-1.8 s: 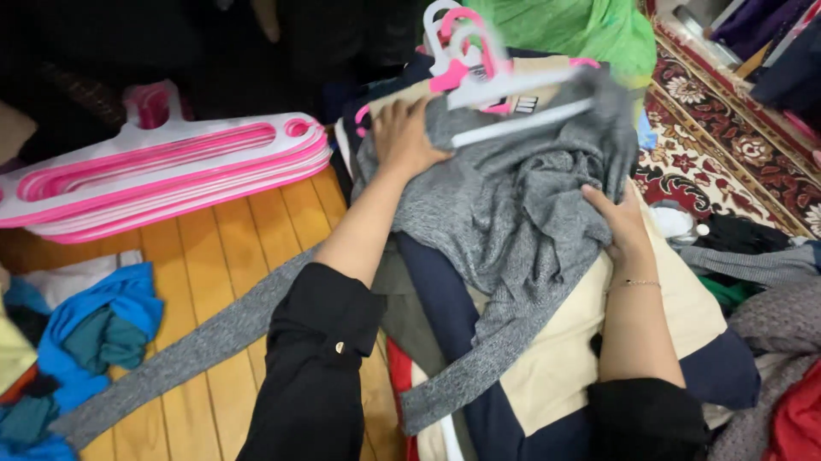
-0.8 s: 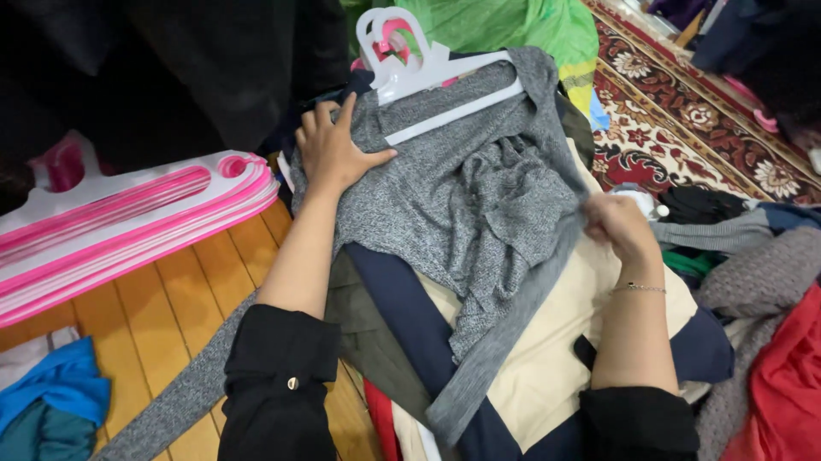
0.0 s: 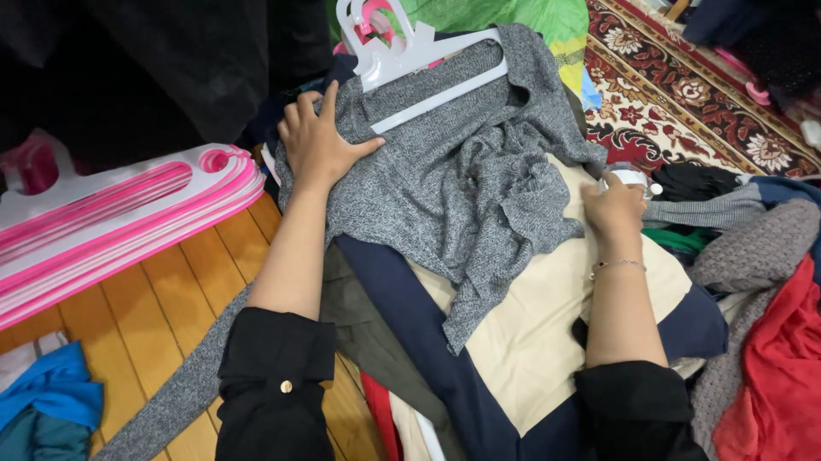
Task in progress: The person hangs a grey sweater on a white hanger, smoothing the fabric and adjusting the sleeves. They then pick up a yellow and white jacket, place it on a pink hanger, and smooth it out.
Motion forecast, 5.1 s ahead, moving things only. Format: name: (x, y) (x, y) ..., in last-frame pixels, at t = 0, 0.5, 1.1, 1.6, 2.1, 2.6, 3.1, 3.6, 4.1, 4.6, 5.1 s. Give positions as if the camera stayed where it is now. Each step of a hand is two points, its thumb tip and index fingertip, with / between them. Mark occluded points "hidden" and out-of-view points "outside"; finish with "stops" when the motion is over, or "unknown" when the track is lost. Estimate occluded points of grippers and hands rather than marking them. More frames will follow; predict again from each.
grey knit sweater: (446, 183) (445, 184) (447, 184) (453, 180) (442, 187) (449, 204) (467, 221) (477, 226) (472, 219) (488, 236) (473, 233)
left hand: (383, 140)/(333, 83) (382, 140)/(333, 84) (383, 140)/(331, 84) (469, 208)/(453, 211) (467, 300)/(474, 267) (503, 335)/(508, 313) (590, 442)/(560, 419) (529, 391)/(528, 370) (478, 276)/(473, 281) (489, 356)/(501, 350) (436, 311)/(444, 308)
right hand: (589, 183)/(603, 173) (573, 198)/(613, 181) (614, 174)/(611, 171) (533, 165)/(537, 167) (534, 197)/(547, 148) (632, 152)/(652, 150) (654, 227)/(665, 192) (613, 223)/(602, 213) (547, 197)/(554, 190) (642, 222)/(671, 203) (553, 180)/(561, 178)

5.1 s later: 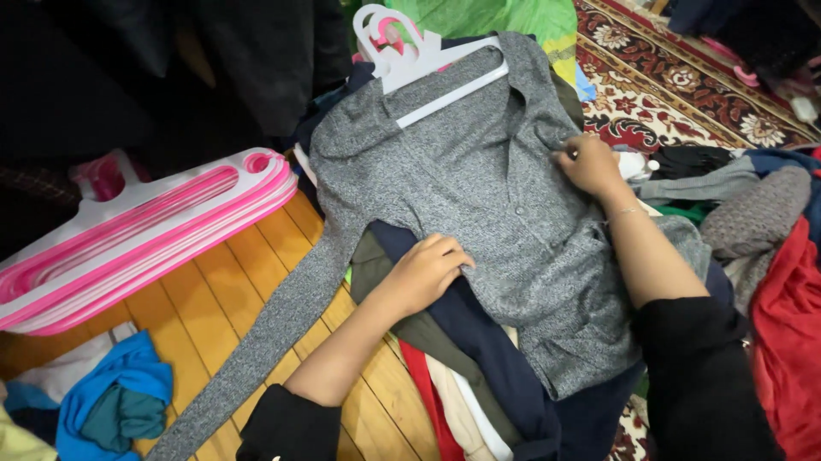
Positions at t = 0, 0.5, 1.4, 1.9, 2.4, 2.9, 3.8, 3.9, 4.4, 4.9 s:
grey knit sweater: (488, 205) (484, 208) (465, 184) (452, 180) (449, 168) (453, 167) (467, 182) (466, 180) (491, 192) (484, 191)
white plastic hanger: (421, 64) (421, 64) (404, 52) (389, 57) (380, 55) (386, 50) (396, 56) stops
left hand: (461, 271)/(468, 266) (424, 206)/(415, 170) (350, 169)/(316, 109) (339, 154)/(318, 121) (372, 150)/(343, 102) (357, 126)/(347, 102) (358, 127)/(345, 95) (359, 129)/(342, 93) (501, 327)/(513, 269) (502, 293)/(499, 289)
right hand: (555, 155)/(562, 154) (543, 136)/(549, 107) (453, 93)/(425, 25) (434, 83)/(401, 40) (424, 121)/(402, 63) (418, 103)/(400, 70) (441, 133)/(426, 103) (456, 154)/(448, 129) (594, 185)/(602, 191) (655, 174)/(655, 177)

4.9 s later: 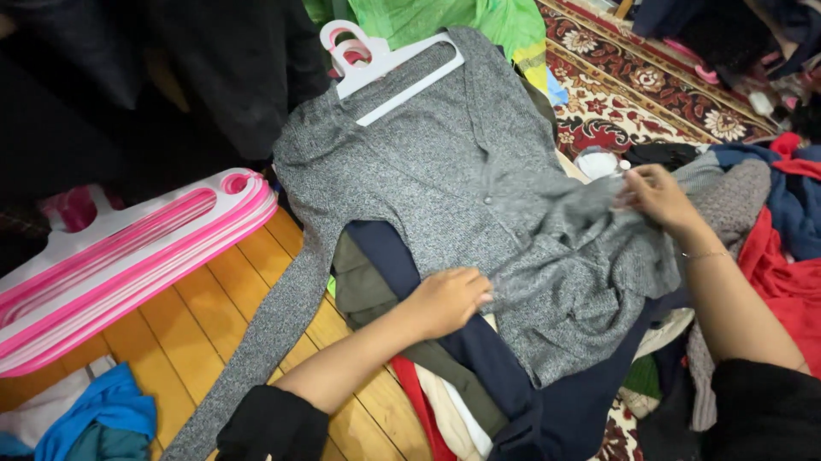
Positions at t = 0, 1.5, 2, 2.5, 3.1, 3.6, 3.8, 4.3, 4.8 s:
grey knit sweater: (464, 199) (494, 228) (499, 241) (479, 248) (479, 248) (459, 258) (454, 264) (457, 274) (468, 274)
left hand: (488, 297)/(484, 294) outside (550, 345)/(552, 305) (465, 289)/(449, 248) (315, 303)/(292, 264) (249, 319)/(239, 320) (286, 345)/(267, 325) outside/(172, 421) (326, 281)/(304, 250)
right hand: (627, 173)/(628, 176) (725, 310)/(727, 287) (608, 288)/(619, 286) (498, 280)/(502, 242) (352, 263)/(352, 219) (330, 270)/(319, 237) (314, 332)/(284, 298) (314, 334)/(303, 307) (316, 311)/(309, 242)

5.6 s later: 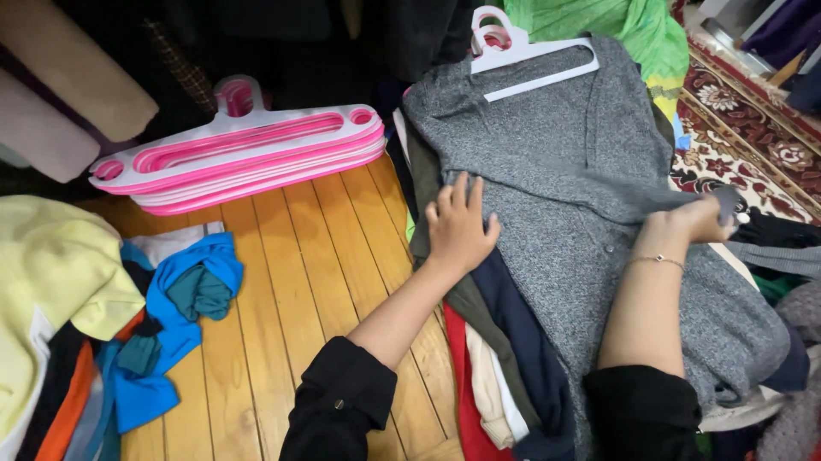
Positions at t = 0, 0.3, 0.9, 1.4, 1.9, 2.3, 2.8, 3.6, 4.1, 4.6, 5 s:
grey knit sweater: (584, 230) (577, 231) (540, 196) stops
left hand: (494, 217)/(479, 181) (478, 211)/(461, 177) (255, 227)/(247, 187) outside (1, 329)/outside (5, 325)/outside (7, 326)/outside outside stops
right hand: (700, 199)/(736, 214) (670, 159)/(730, 149) (363, 234)/(346, 220) (129, 310)/(96, 305) (57, 331)/(11, 320) (56, 328)/(12, 321) (53, 328)/(16, 320) (36, 333)/(5, 323) (15, 343)/(2, 324) (16, 341)/outside (32, 338)/(10, 321)

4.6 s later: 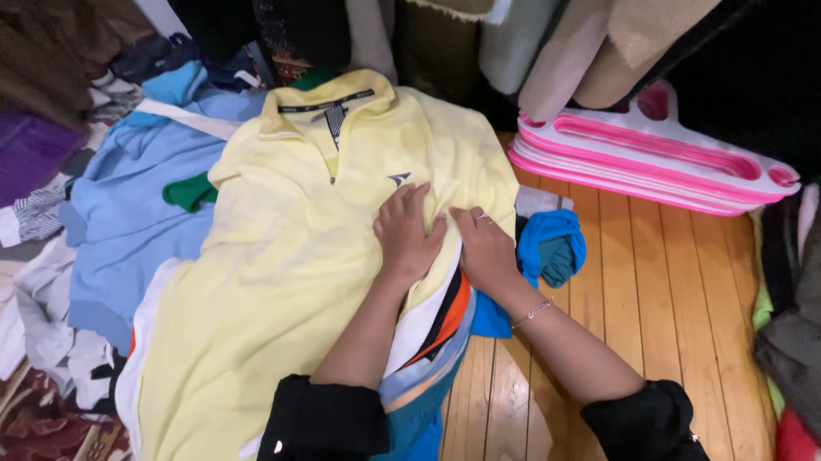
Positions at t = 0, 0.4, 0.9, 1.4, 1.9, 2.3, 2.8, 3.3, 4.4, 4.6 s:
yellow and white zip top: (305, 256) (305, 256) (303, 266) (340, 296) (430, 309) (481, 294) (552, 308) (565, 321) (574, 297) (578, 311)
left hand: (441, 220)/(428, 186) (439, 218)/(426, 187) (434, 203)/(429, 203) (526, 269)/(525, 238) (712, 285)/(696, 262) (707, 292)/(704, 281) (615, 271)/(616, 259) (587, 295)/(587, 283) (589, 288)/(586, 269) (584, 288)/(581, 271)
right hand: (460, 230)/(450, 210) (458, 230)/(450, 209) (474, 235)/(462, 218) (574, 247)/(557, 233) (711, 246)/(696, 230) (806, 264)/(795, 250) outside/(814, 265) (764, 296)/(765, 281) (787, 301)/(784, 289) (785, 309)/(765, 305)

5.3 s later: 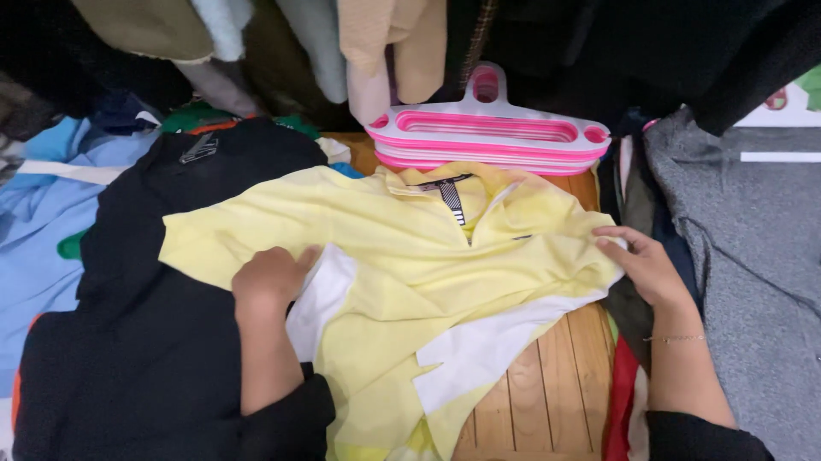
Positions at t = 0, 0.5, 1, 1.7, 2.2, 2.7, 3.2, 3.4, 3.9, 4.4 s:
yellow and white zip top: (410, 282) (413, 286) (429, 234) (433, 251) (451, 233) (448, 277) (457, 293) stops
white plastic hanger: (485, 108) (485, 108) (485, 108) (485, 108) (485, 108) (485, 108) (485, 108) (485, 108) (485, 108) (487, 127)
left hand: (317, 244)/(290, 284) (312, 241)/(306, 261) (289, 150)/(304, 139) (279, 205)/(286, 209) (288, 191)/(298, 193) (311, 253)/(326, 250) (472, 233)/(467, 218) (459, 211)/(461, 196) (460, 225)/(460, 214) (460, 225)/(460, 215)
right hand: (598, 242)/(593, 234) (609, 243)/(606, 230) (737, 156)/(755, 136) (650, 218)/(661, 211) (713, 205)/(711, 204) (690, 257)/(666, 259) (539, 221)/(539, 200) (532, 172)/(549, 141) (531, 188)/(555, 146) (520, 184)/(551, 152)

